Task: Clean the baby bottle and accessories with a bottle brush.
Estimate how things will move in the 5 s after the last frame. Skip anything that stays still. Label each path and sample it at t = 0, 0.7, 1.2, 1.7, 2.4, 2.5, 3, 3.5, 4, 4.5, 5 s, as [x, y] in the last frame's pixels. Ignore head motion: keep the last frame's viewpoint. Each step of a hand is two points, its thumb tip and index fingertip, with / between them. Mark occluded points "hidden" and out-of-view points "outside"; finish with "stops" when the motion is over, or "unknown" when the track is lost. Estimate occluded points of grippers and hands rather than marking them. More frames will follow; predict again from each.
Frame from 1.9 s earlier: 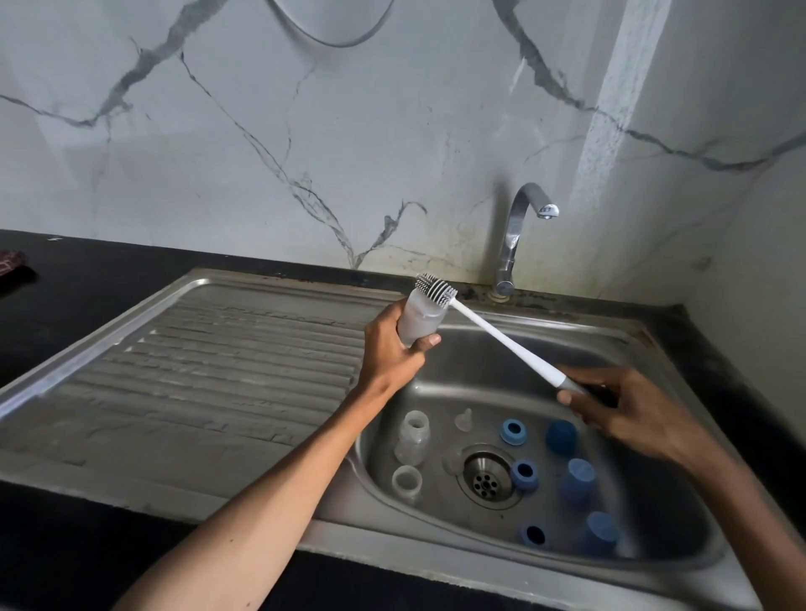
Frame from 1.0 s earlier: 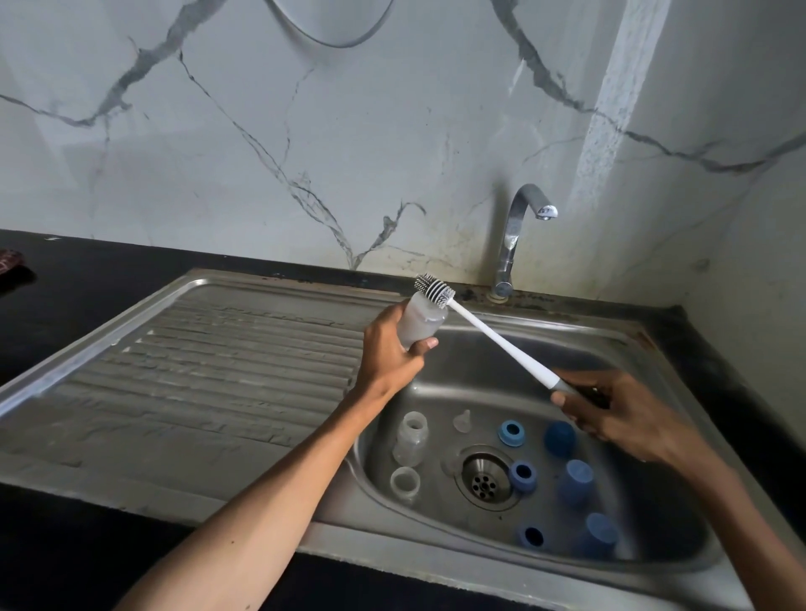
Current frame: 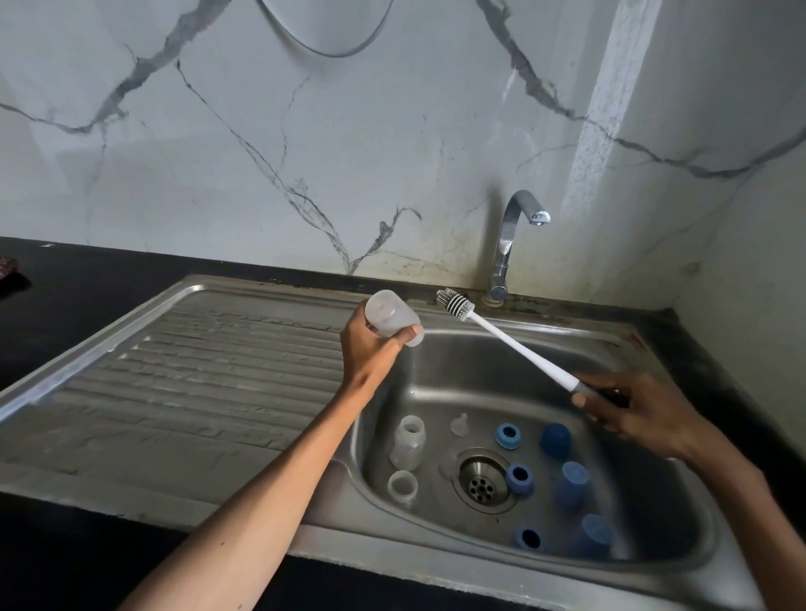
white bottle brush: [539, 360] [525, 365] [537, 363] [548, 371] [559, 368] [560, 367] [570, 363] [564, 367] [565, 363] [550, 377] [546, 396]
clear baby bottle: [394, 319] [411, 336] [404, 332] [414, 359] [421, 400] [423, 402] [420, 400] stops
clear bottle nipple: [460, 425] [460, 425] [460, 425] [460, 425] [460, 425] [460, 425] [460, 425] [440, 390] [417, 349] [433, 356] [432, 374]
left hand: [416, 331]/[388, 306] [426, 341]/[413, 326] [417, 345]/[399, 314] [425, 375]/[410, 347] [418, 412]/[419, 386] [418, 415]/[420, 387] [447, 411]/[441, 374] [468, 416]/[473, 412] [414, 356]/[410, 338] [429, 363]/[428, 342] [429, 379]/[429, 359]
right hand: [579, 398]/[567, 387] [558, 402]/[549, 396] [577, 399]/[567, 377] [587, 402]/[575, 390] [591, 396]/[584, 396] [591, 397]/[589, 398] [601, 393]/[599, 395] [593, 393]/[586, 390] [613, 392]/[604, 392] [614, 407]/[594, 375] [600, 413]/[580, 417]

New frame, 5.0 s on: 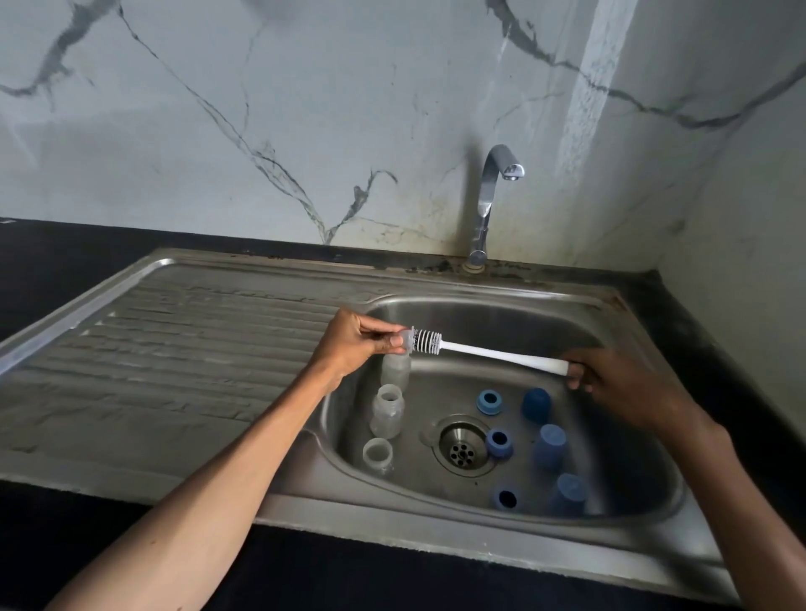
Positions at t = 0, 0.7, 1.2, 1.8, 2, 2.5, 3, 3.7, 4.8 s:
white bottle brush: [520, 359] [534, 350] [505, 367] [535, 339] [524, 334] [485, 341] stops
clear bottle nipple: [405, 340] [405, 332] [397, 319] [405, 317] [387, 304] [371, 292] [379, 295] stops
left hand: [402, 346]/[403, 325] [399, 333]/[403, 324] [388, 324]/[388, 301] [399, 317]/[400, 312] [382, 306]/[382, 303] [373, 301]/[364, 297] [377, 298]/[371, 296] [378, 294]/[380, 289] [383, 296]/[386, 299]
right hand: [574, 373]/[554, 378] [570, 368]/[559, 347] [547, 377]/[535, 396] [577, 359]/[571, 330] [562, 356]/[550, 355] [518, 367]/[512, 353] [516, 366]/[511, 346] [521, 363]/[514, 344] [517, 366]/[515, 337]

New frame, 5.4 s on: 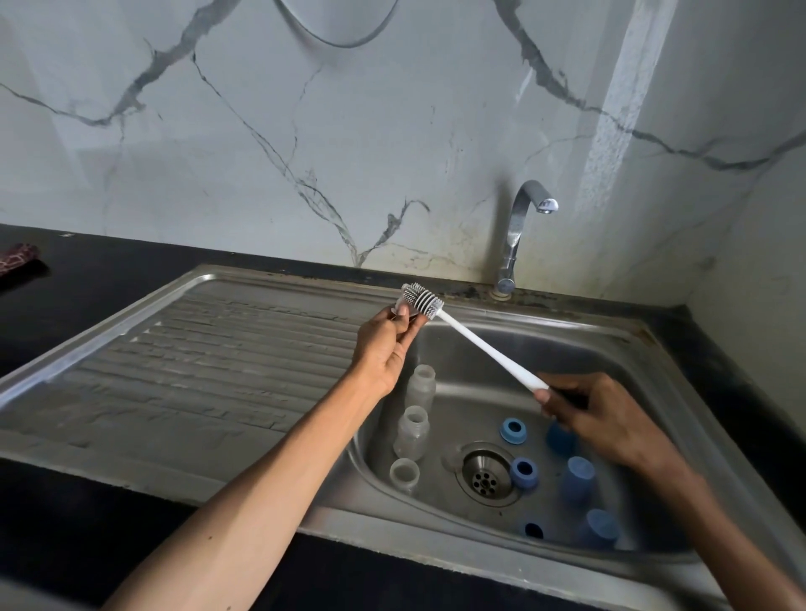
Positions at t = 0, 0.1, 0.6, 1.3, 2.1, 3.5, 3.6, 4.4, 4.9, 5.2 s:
white bottle brush: [506, 363] [504, 365] [513, 362] [559, 354] [561, 361] [578, 359] [583, 356] [546, 368] [544, 375] [552, 378]
clear bottle nipple: [404, 304] [400, 307] [433, 328] [407, 314] [467, 411] [462, 419] stops
light blue bottle ring: [513, 431] [513, 431] [513, 431] [513, 431] [513, 431] [516, 397] [509, 374] [436, 342] [436, 337] [444, 345]
left hand: [409, 317]/[413, 306] [408, 317]/[410, 301] [428, 336]/[442, 330] [412, 322]/[413, 308] [466, 411]/[471, 404] [515, 408]/[517, 389] [508, 377]/[507, 361] [432, 340]/[440, 332] [430, 339]/[436, 329] [438, 346]/[443, 328]
right hand: [539, 391]/[528, 379] [535, 392]/[524, 383] [543, 391]/[537, 384] [592, 380]/[586, 370] [592, 380]/[583, 369] [607, 381]/[599, 377] [613, 384]/[603, 378] [591, 393]/[579, 372] [588, 398]/[573, 371] [593, 400]/[580, 376]

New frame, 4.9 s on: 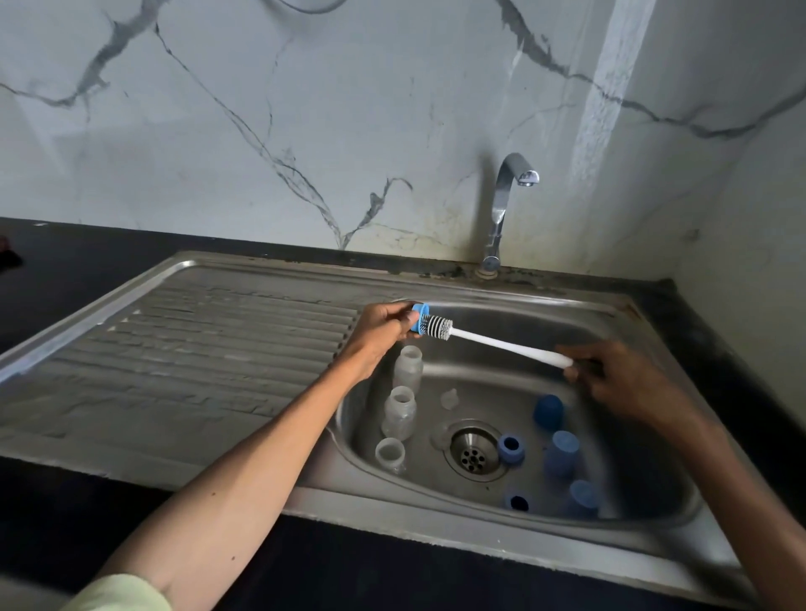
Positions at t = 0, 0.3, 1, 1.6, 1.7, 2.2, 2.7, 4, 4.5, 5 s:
white bottle brush: [526, 352] [535, 354] [524, 359] [523, 347] [520, 346] [516, 347] [522, 346] [514, 341] [511, 345] [513, 338]
light blue bottle ring: [419, 317] [427, 325] [420, 316] [415, 310] [406, 302] [412, 297] [411, 291] [402, 297] [392, 293] [412, 295]
left hand: [413, 319]/[420, 309] [421, 326]/[427, 308] [414, 319]/[419, 304] [422, 315]/[420, 298] [415, 309]/[409, 289] [420, 302]/[398, 280] [414, 290]/[417, 288] [405, 292]/[406, 289] [386, 282]/[392, 289] [408, 290]/[415, 290]
right hand: [570, 372]/[555, 346] [575, 374]/[562, 351] [565, 381]/[552, 357] [559, 371]/[548, 350] [557, 371]/[545, 349] [545, 368]/[532, 357] [552, 369]/[541, 349] [551, 367]/[543, 333] stops

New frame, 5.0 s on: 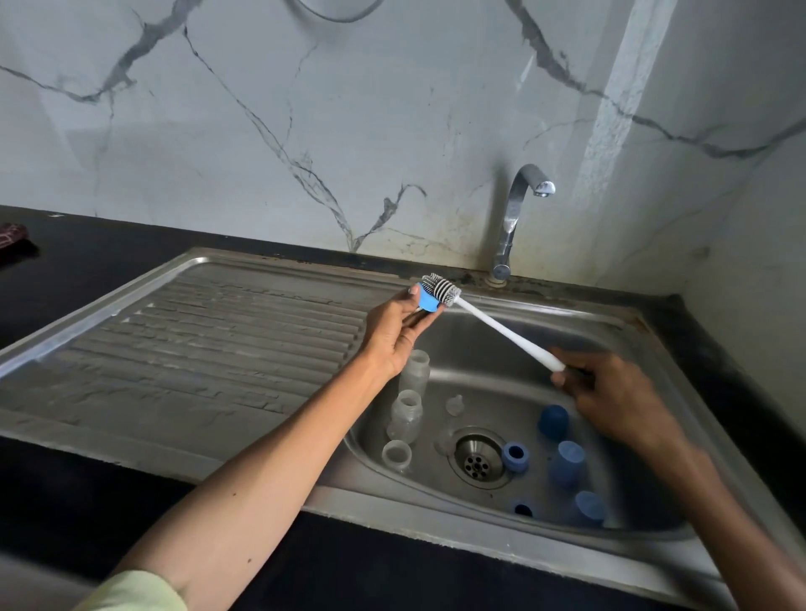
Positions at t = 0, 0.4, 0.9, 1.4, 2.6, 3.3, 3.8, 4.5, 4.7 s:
white bottle brush: [524, 345] [515, 345] [523, 341] [513, 352] [534, 346] [559, 348] [573, 344] [574, 349] [579, 345]
light blue bottle ring: [426, 299] [436, 305] [432, 296] [406, 292] [439, 300] [503, 375] [515, 411] [509, 411] [507, 411]
left hand: [422, 294]/[428, 294] [432, 301]/[440, 301] [428, 292]/[434, 292] [401, 287]/[407, 290] [441, 308]/[442, 297] [509, 393]/[505, 367] [504, 419]/[512, 402] [547, 433]/[567, 408] [551, 430]/[569, 410]
right hand: [557, 374]/[551, 341] [543, 375]/[539, 343] [552, 371]/[546, 348] [543, 378]/[537, 351] [564, 373]/[556, 352] [585, 370]/[577, 369] [602, 364]/[593, 350] [602, 368]/[597, 349] [610, 366]/[599, 351]

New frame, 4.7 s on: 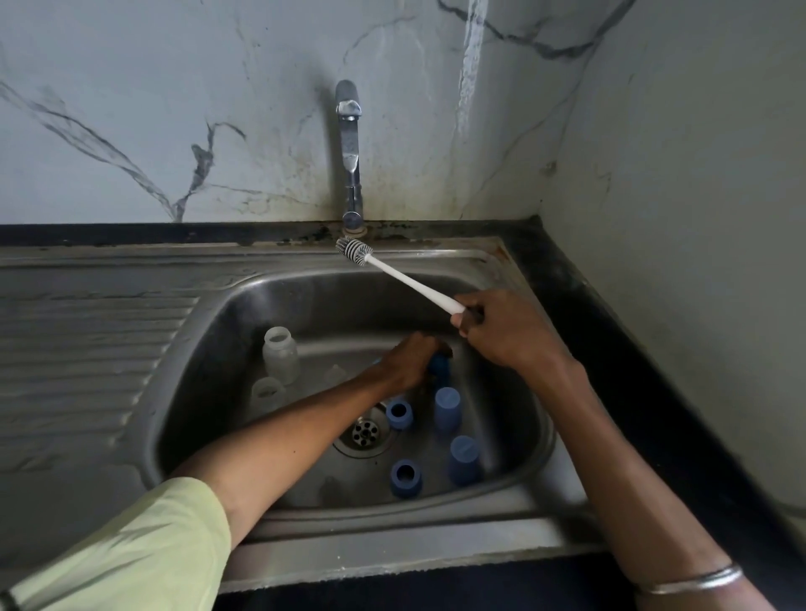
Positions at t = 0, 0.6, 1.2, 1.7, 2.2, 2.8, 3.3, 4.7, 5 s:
white bottle brush: [428, 292] [417, 292] [383, 320] [382, 327] [389, 319] [398, 324] [383, 302] [391, 298] [405, 293]
dark blue domed bottle cap: [438, 367] [324, 301] [261, 302] [276, 307] [277, 305] [259, 295] [252, 284] [247, 263] [269, 280]
left hand: [431, 378]/[447, 354] [326, 310]/[321, 283] [257, 304]/[263, 289] [266, 309]/[273, 287] [271, 312]/[279, 288] [258, 299]/[260, 281] [254, 284]/[261, 272] [243, 272]/[253, 256] [271, 287]/[267, 263]
right hand: [458, 310]/[449, 295] [450, 325]/[440, 299] [429, 344]/[412, 310] [422, 344]/[406, 317] [423, 332]/[412, 304] [439, 340]/[423, 321] [421, 326]/[411, 300] [429, 329]/[421, 297] [450, 323]/[434, 296]

